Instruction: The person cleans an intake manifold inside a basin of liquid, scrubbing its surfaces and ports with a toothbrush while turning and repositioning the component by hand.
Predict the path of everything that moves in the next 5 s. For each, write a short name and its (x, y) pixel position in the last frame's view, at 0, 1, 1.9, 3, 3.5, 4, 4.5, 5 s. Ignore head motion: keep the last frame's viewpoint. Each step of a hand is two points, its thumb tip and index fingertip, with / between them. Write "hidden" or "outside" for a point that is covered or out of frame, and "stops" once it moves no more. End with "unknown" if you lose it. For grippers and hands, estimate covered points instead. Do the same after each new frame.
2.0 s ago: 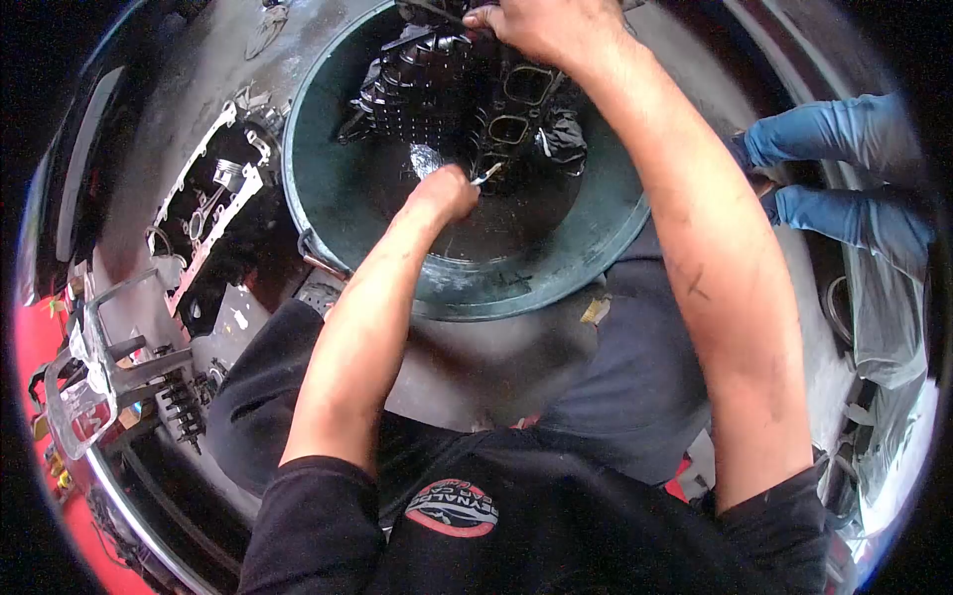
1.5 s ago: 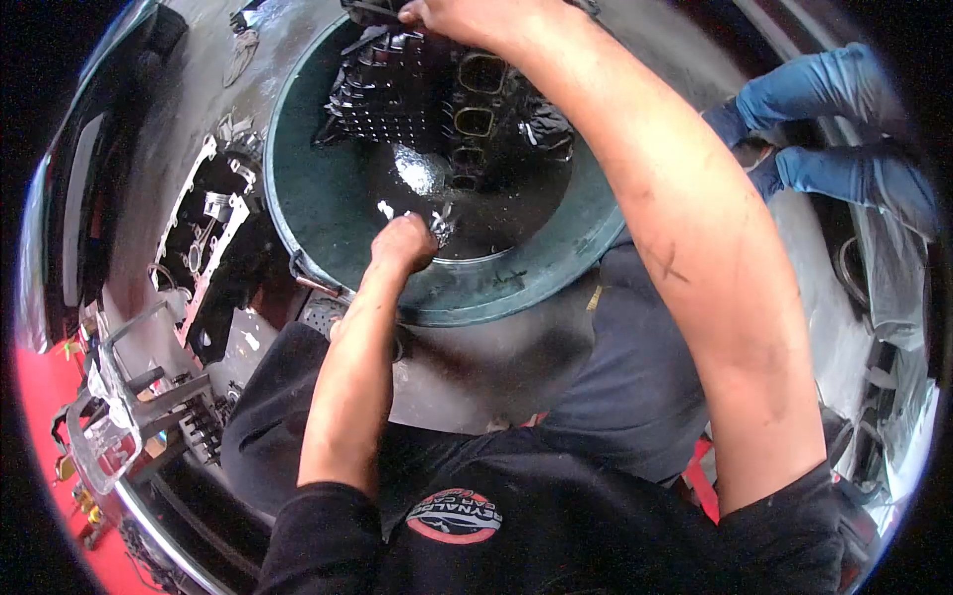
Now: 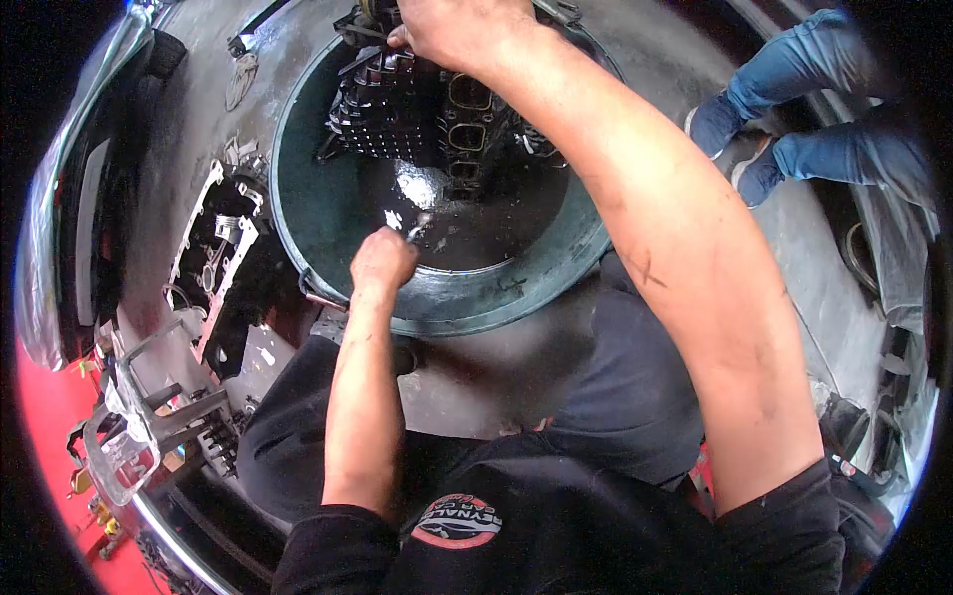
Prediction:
black intake manifold: (429, 92) (420, 90) (415, 95) (415, 91) (419, 83) (414, 83) stops
blue and white toothbrush: (412, 235) (456, 157) (441, 170) (443, 175) (462, 160) (464, 152) (419, 182) (446, 154)
left hand: (407, 236)/(399, 243) (455, 171)/(445, 177) (438, 194)/(433, 209) (448, 202)/(435, 208) (461, 181)/(451, 189) (466, 174)/(455, 181) (419, 208)/(408, 214) (442, 176)/(431, 186)
right hand: (420, 6)/outside (403, 21)/outside (402, 20)/outside (410, 17)/outside (408, 19)/outside (401, 26)/outside (398, 30)/outside (397, 22)/outside

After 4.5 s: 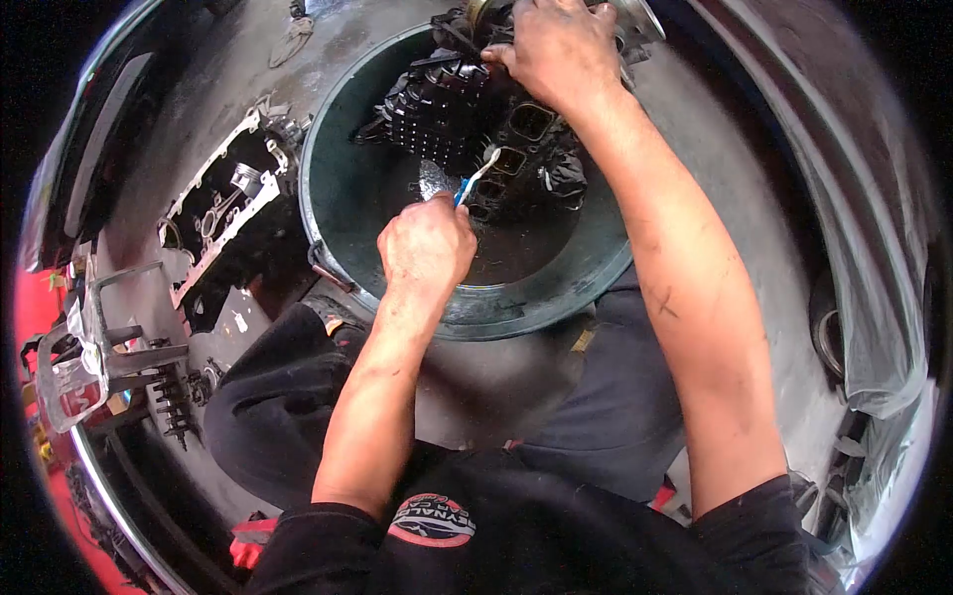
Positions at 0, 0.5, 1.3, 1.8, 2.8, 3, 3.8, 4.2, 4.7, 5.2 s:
black intake manifold: (494, 101) (494, 97) (486, 99) (489, 101) (475, 105) (470, 101) (459, 115) (453, 122) (483, 116) (506, 111)
blue and white toothbrush: (468, 186) (490, 169) (487, 178) (419, 236) (505, 151) (492, 164) (504, 154) (486, 192) (426, 1) outside
left hand: (463, 209)/(447, 212) (481, 188)/(467, 195) (486, 188)/(468, 201) (422, 252)/(419, 257) (490, 180)/(484, 182) (481, 203)/(471, 204) (499, 177)/(490, 184) (481, 221)/(471, 224) (424, 37)/(410, 28) (498, 11)/(482, 2)
right hand: (501, 47)/(530, 10) (502, 38)/(531, 3) (493, 55)/(523, 10) (502, 58)/(539, 18) (475, 75)/(502, 36) (473, 79)/(505, 38) (478, 78)/(507, 39) (485, 81)/(510, 41) (502, 62)/(533, 37) outside

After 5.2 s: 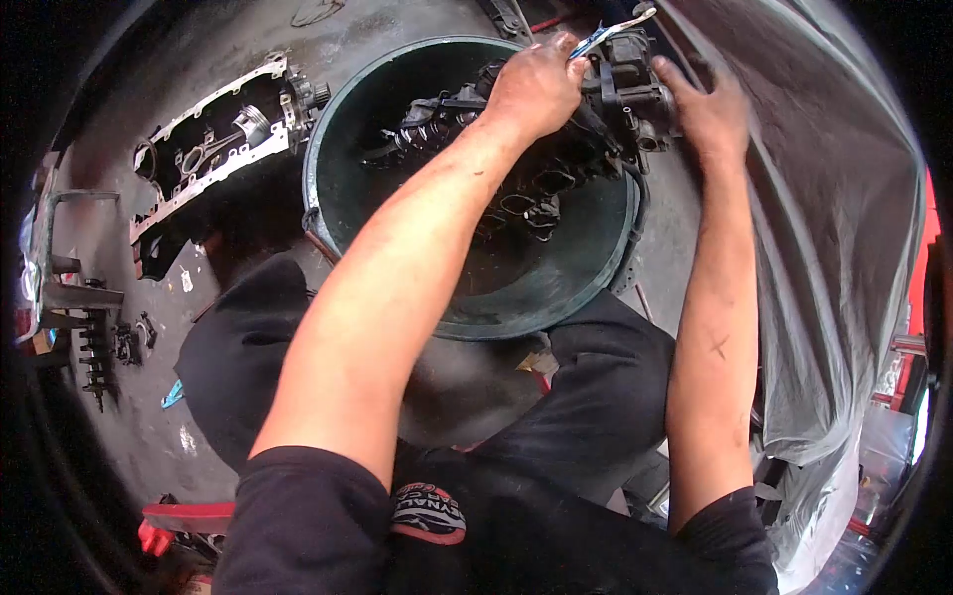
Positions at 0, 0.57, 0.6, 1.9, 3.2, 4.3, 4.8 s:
black intake manifold: (554, 141) (525, 127) (526, 127) (538, 100) (528, 99) (535, 95) (542, 104)
blue and white toothbrush: (599, 37) (516, 11) (514, 10) (400, 180) (499, 115) (480, 262) (480, 262)
left hand: (585, 62)/(571, 48) (522, 15)/(510, 25) (520, 14)/(510, 26) (387, 200)/(383, 200) (499, 129)/(493, 147) (482, 204)/(476, 176) (490, 184)/(487, 176)
right hand: (660, 61)/(691, 62) (621, 48)/(639, 59) (621, 46)/(638, 57) (659, 60)/(666, 68) (668, 73)/(674, 81) (658, 67)/(666, 74) (674, 80)/(681, 71)

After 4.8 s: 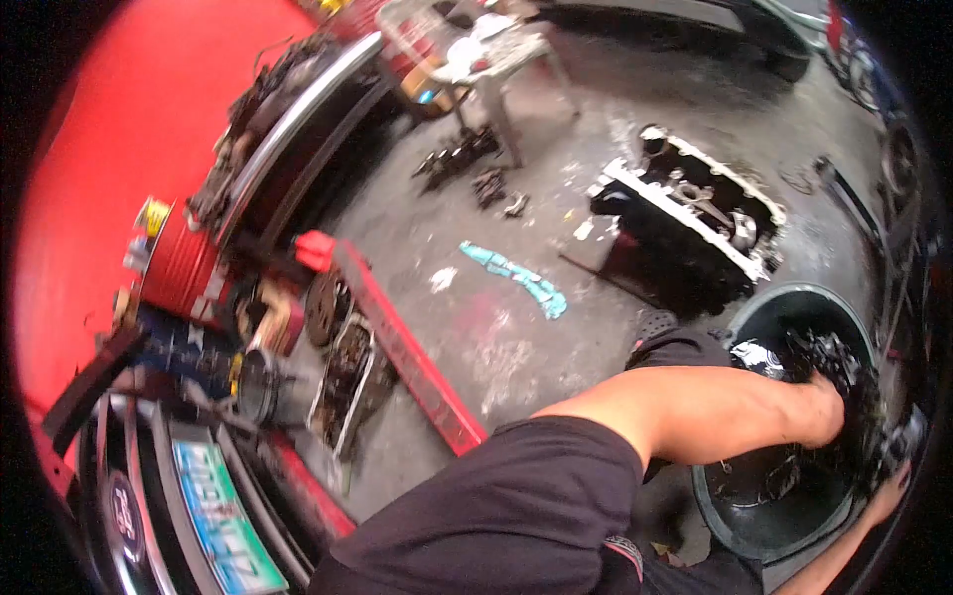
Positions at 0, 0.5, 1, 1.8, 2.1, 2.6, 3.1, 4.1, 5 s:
black intake manifold: (852, 416) (850, 411) (856, 397) (860, 401) (860, 428) (869, 439) (865, 421) (862, 419) (851, 427)
left hand: (805, 433)/(807, 427) (800, 437)/(808, 426) (811, 449)/(826, 430) (816, 439)/(828, 418) (830, 449)/(834, 441) (834, 420)/(864, 399) (835, 414)/(863, 381) (825, 402)/(836, 377) (819, 387)/(820, 380)

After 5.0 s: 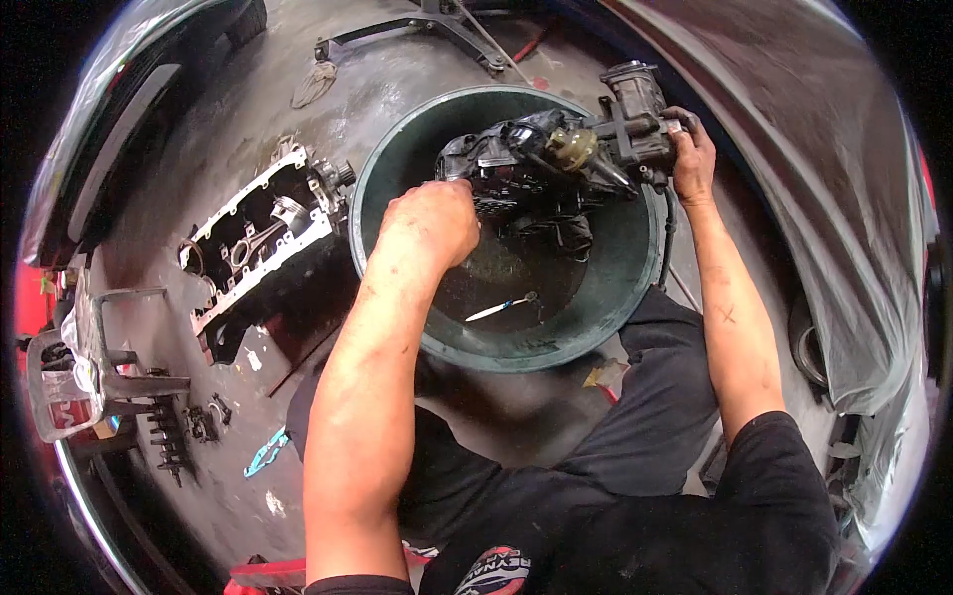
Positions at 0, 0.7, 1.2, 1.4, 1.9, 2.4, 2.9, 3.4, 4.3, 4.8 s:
black intake manifold: (543, 167) (549, 174) (566, 178) (558, 191) (548, 203) (549, 225) (532, 250) (529, 249) (564, 206) (551, 222)
left hand: (457, 218)/(455, 205) (470, 231)/(457, 207) (463, 233)/(451, 201) (473, 230)/(460, 195) (451, 222)/(438, 197) (452, 212)/(433, 190) (430, 217)/(410, 199) (422, 213)/(416, 210) (417, 195)/(398, 173) (410, 200)/(400, 179)
right hand: (671, 127)/(667, 115) (665, 110)/(662, 104) (670, 106)/(662, 101) (653, 106)/(646, 90) (651, 104)/(647, 94) (644, 147)/(639, 114) (617, 202)/(607, 145) (646, 167)/(642, 127) (677, 131)/(675, 111) (651, 152)/(651, 121)

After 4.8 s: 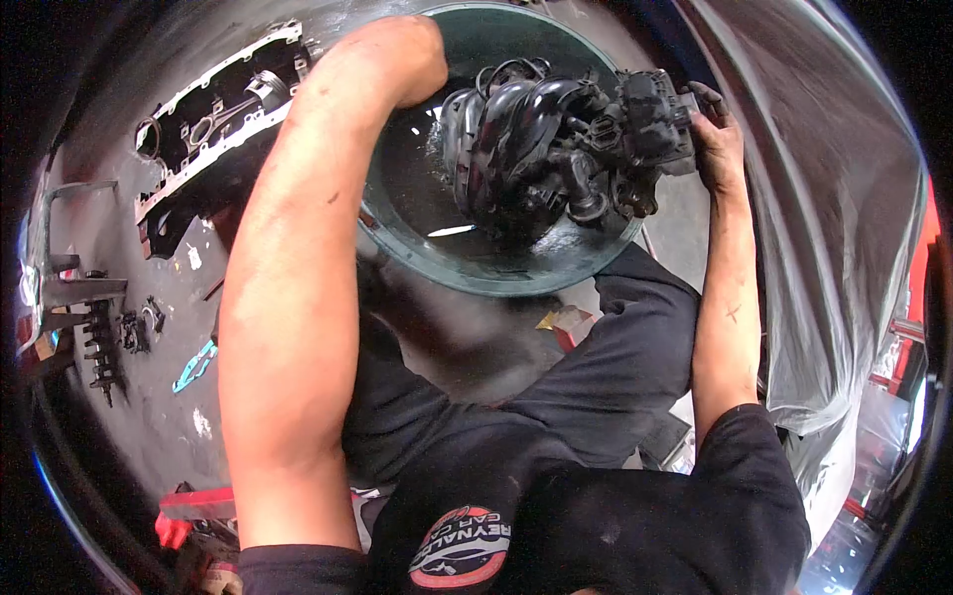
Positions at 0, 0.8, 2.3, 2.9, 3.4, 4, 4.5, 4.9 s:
black intake manifold: (558, 146) (526, 179) (613, 188) (645, 203) (642, 172) (637, 149) (608, 138) (590, 115)
left hand: (427, 72)/(419, 53) (414, 64)/(410, 67) (503, 91)/(498, 50) (652, 232)/(619, 122) (646, 237)/(621, 106) (684, 146)/(611, 40) (703, 102)/(634, 14) (533, 201)/(548, 159)
right hand: (685, 110)/(690, 84) (638, 163)/(642, 112) (620, 190)/(638, 105) (663, 196)/(665, 110) (683, 189)/(701, 148) (662, 187)/(690, 133) (640, 96)/(703, 84) (647, 78)/(719, 77)

